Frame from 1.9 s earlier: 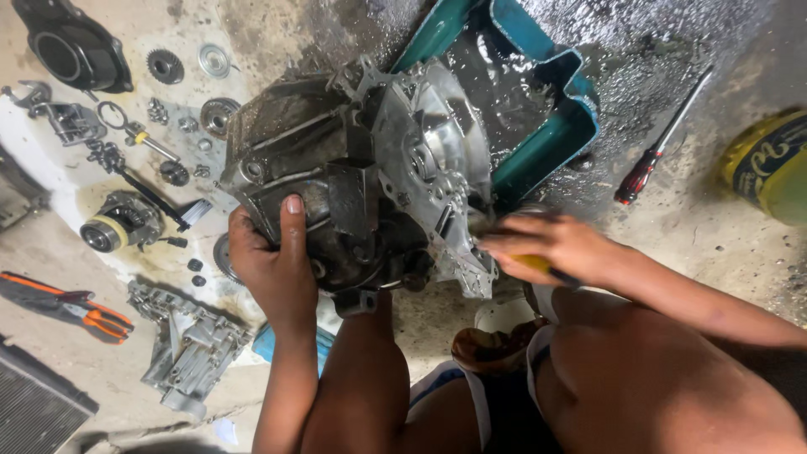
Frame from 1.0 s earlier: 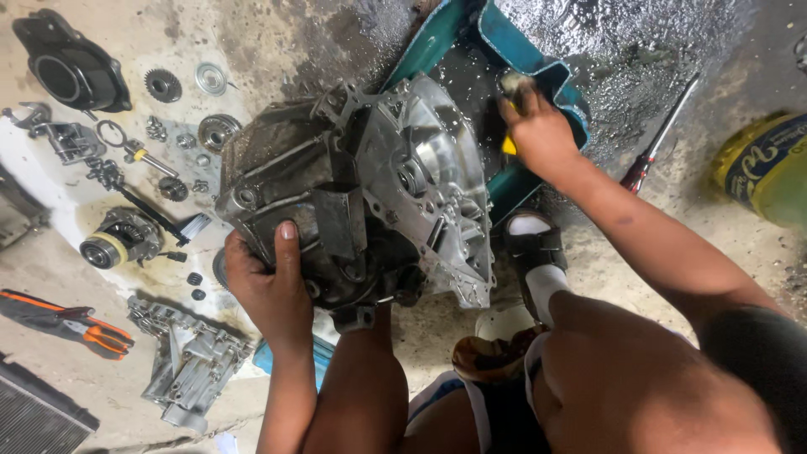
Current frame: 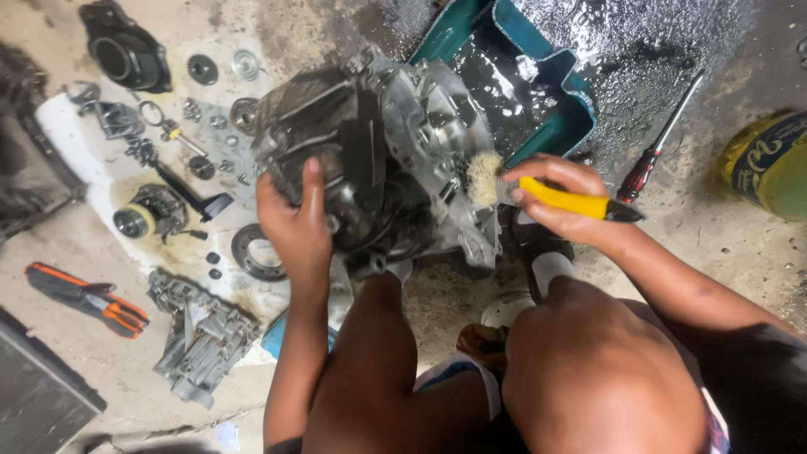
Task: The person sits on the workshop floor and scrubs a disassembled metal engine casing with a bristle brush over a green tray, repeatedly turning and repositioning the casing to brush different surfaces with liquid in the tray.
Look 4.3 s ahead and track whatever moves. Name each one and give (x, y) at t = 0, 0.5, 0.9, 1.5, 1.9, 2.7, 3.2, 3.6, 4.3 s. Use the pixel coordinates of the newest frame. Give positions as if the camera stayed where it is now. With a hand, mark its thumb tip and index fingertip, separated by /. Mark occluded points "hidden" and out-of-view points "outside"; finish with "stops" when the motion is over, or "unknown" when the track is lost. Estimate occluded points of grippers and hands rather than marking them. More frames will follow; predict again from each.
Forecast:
metal engine casing: (376, 161) (369, 249) (358, 314) (403, 158) (418, 148) (457, 141) (409, 166) (403, 171) (385, 160)
yellow-handled bristle brush: (549, 195) outside (606, 370) (541, 177) (529, 157) (525, 153) (463, 195) (443, 209) (417, 214)
left hand: (311, 160)/(293, 161) (274, 219)/(239, 217) (272, 297)/(223, 281) (347, 90)/(294, 66) (395, 121)/(304, 75) (445, 180)/(380, 175) (400, 198)/(338, 199) (371, 175)/(316, 179) (343, 174)/(281, 154)
right hand: (521, 194)/(509, 178) (738, 354)/(713, 278) (544, 389)/(553, 327) (523, 156)/(520, 140) (520, 132)/(514, 113) (537, 106)/(497, 102) (475, 159)/(449, 148) (462, 179)/(440, 166) (434, 183)/(403, 167)

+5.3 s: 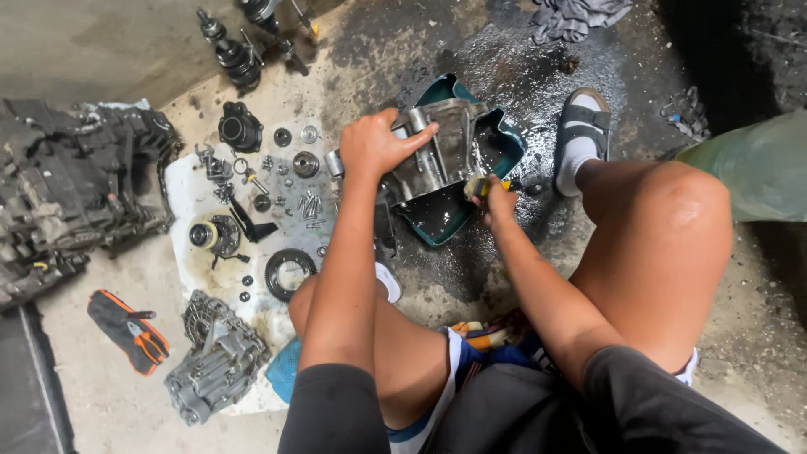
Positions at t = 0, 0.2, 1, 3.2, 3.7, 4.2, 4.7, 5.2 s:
metal engine casing: (422, 158) (413, 151) (412, 148) hidden hidden hidden (392, 139) (391, 145)
yellow-handled bristle brush: (487, 187) (480, 197) (457, 201) hidden hidden hidden hidden hidden
left hand: (436, 132)/(390, 136) (432, 120)/(388, 129) (416, 101)/(376, 122) outside (325, 354)/(256, 350) (346, 337)/(270, 329) (352, 336)/(273, 327) (349, 342)/(268, 331)
right hand: (491, 162)/(483, 173) (480, 173)/(479, 183) (458, 197)/(460, 195) unknown

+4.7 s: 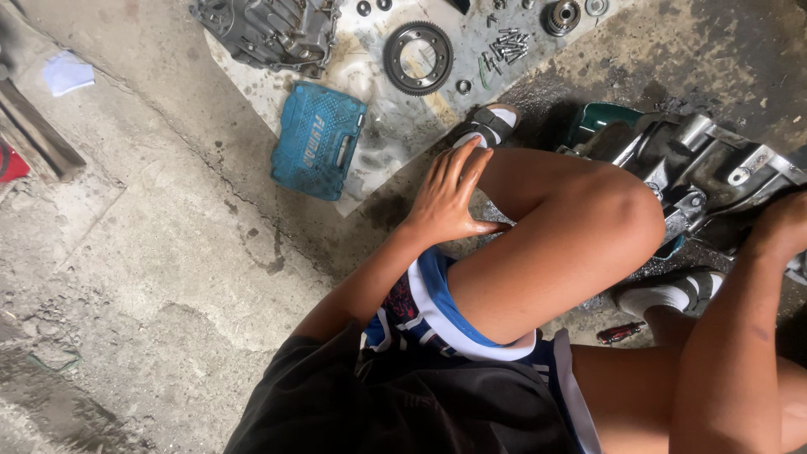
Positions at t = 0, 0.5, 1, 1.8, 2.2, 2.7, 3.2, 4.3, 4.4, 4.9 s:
metal engine casing: (696, 170) (692, 173) (687, 173) (691, 178) (687, 180) (683, 182) (674, 179) (718, 159) (707, 157) (700, 158)
yellow-handled bristle brush: hidden hidden hidden hidden hidden (604, 236) (604, 236) (637, 225) (639, 216) (656, 217)
left hand: (499, 232)/(483, 148) (495, 233)/(483, 147) (491, 234)/(480, 147) (498, 232)/(492, 144) (504, 231)/(498, 145) (490, 228)/(489, 145) (465, 185)/(447, 121) (757, 112)/(716, 84) (746, 108)/(709, 82) (738, 106)/(707, 84)
right hand: outside outside outside/(803, 177) outside/(802, 188) unknown

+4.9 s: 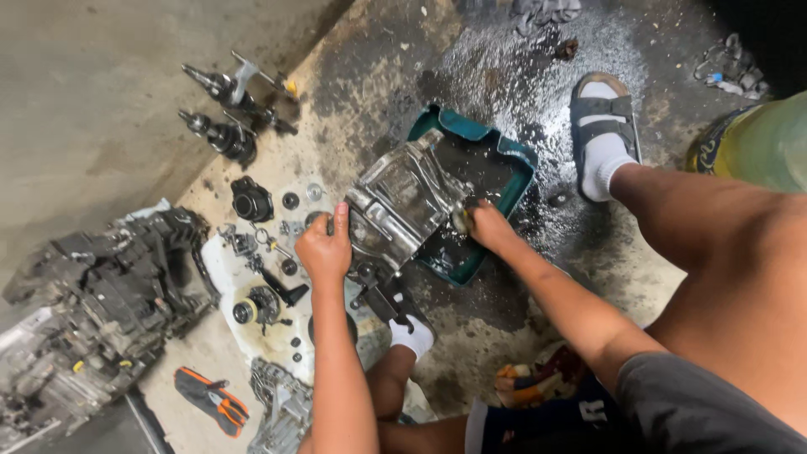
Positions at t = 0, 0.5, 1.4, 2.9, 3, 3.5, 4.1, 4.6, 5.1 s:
metal engine casing: (397, 208) (408, 208) (394, 220) (389, 235) (394, 230) (388, 234) (373, 245) (375, 247) (377, 258)
yellow-handled bristle brush: (467, 217) (484, 192) (486, 232) (371, 218) (389, 205) (355, 214) (306, 249) (300, 266) (305, 276)
left hand: (344, 206)/(330, 217) (340, 190)/(339, 218) (324, 196)/(323, 214) (330, 193)/(334, 217) (333, 189)/(338, 216) (320, 203)/(325, 223) (307, 216)/(318, 237) (315, 215)/(321, 234) (316, 218)/(324, 233)
right hand: (465, 223)/(468, 216) (473, 211)/(478, 210) (477, 217)/(496, 227) (381, 184)/(380, 167) (384, 183)/(380, 166) (361, 197)/(353, 179) (338, 219)/(331, 205) (354, 220)/(333, 216) (348, 228)/(331, 217)

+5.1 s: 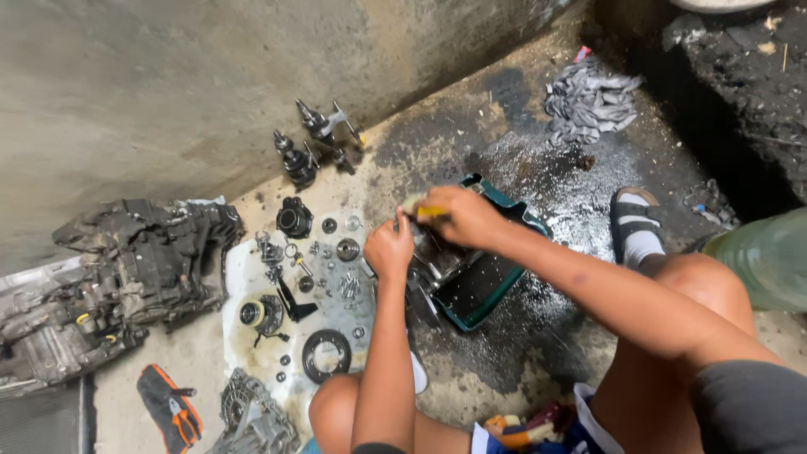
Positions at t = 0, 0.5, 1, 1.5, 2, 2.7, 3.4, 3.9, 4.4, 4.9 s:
metal engine casing: (435, 259) (436, 251) (442, 238) (445, 240) (440, 242) (454, 239) (428, 236) (450, 249) (456, 295) (443, 308)
yellow-handled bristle brush: (429, 211) (433, 198) (467, 163) (459, 174) (460, 179) (498, 172) (485, 198) (500, 198) (488, 223) (474, 242)
left hand: (401, 210)/(396, 230) (402, 208)/(394, 228) (405, 206)/(397, 224) (409, 202)/(401, 220) (406, 202)/(399, 218) (427, 200)/(416, 231) (404, 182)/(397, 210) (410, 200)/(408, 232) (406, 250)/(412, 280) (391, 266)/(397, 295)
right hand: (436, 213)/(427, 202) (434, 202)/(434, 188) (442, 178)/(442, 165) (444, 180)/(443, 167) (447, 187)/(446, 176) (482, 163)/(477, 162) (484, 187)/(472, 189) (494, 189)/(485, 196) (479, 218)/(482, 229) (465, 235)/(468, 248)

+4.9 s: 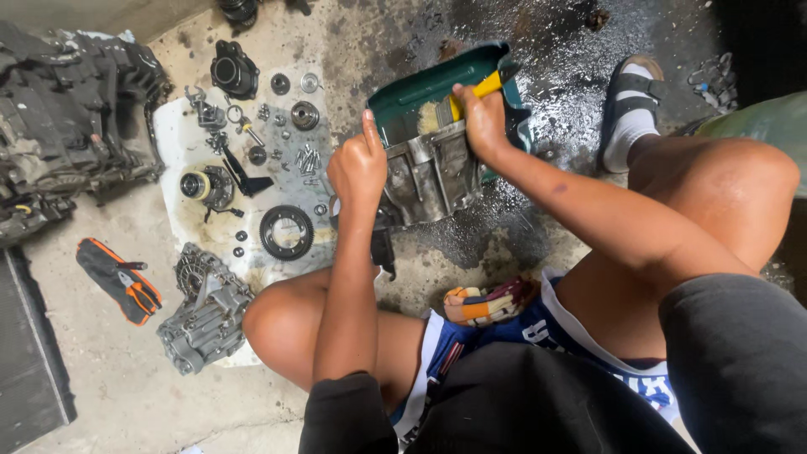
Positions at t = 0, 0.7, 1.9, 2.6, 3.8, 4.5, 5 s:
metal engine casing: (426, 174) (418, 149) (420, 128) (456, 156) (407, 124) (406, 139) (409, 140)
yellow-handled bristle brush: (469, 97) (450, 69) (487, 140) (507, 140) (503, 127) (458, 61) (466, 74)
left hand: (369, 117)/(374, 156) (351, 91)/(356, 133) (363, 82)/(350, 125) (420, 110)/(392, 151) (340, 91)/(330, 131) (387, 89)/(360, 129) (395, 92)/(366, 131)
right hand: (460, 87)/(460, 105) (438, 52)/(437, 68) (484, 146)/(493, 116) (497, 123)/(499, 116) (492, 124)/(497, 118) (445, 74)/(447, 53) (448, 84)/(452, 64)

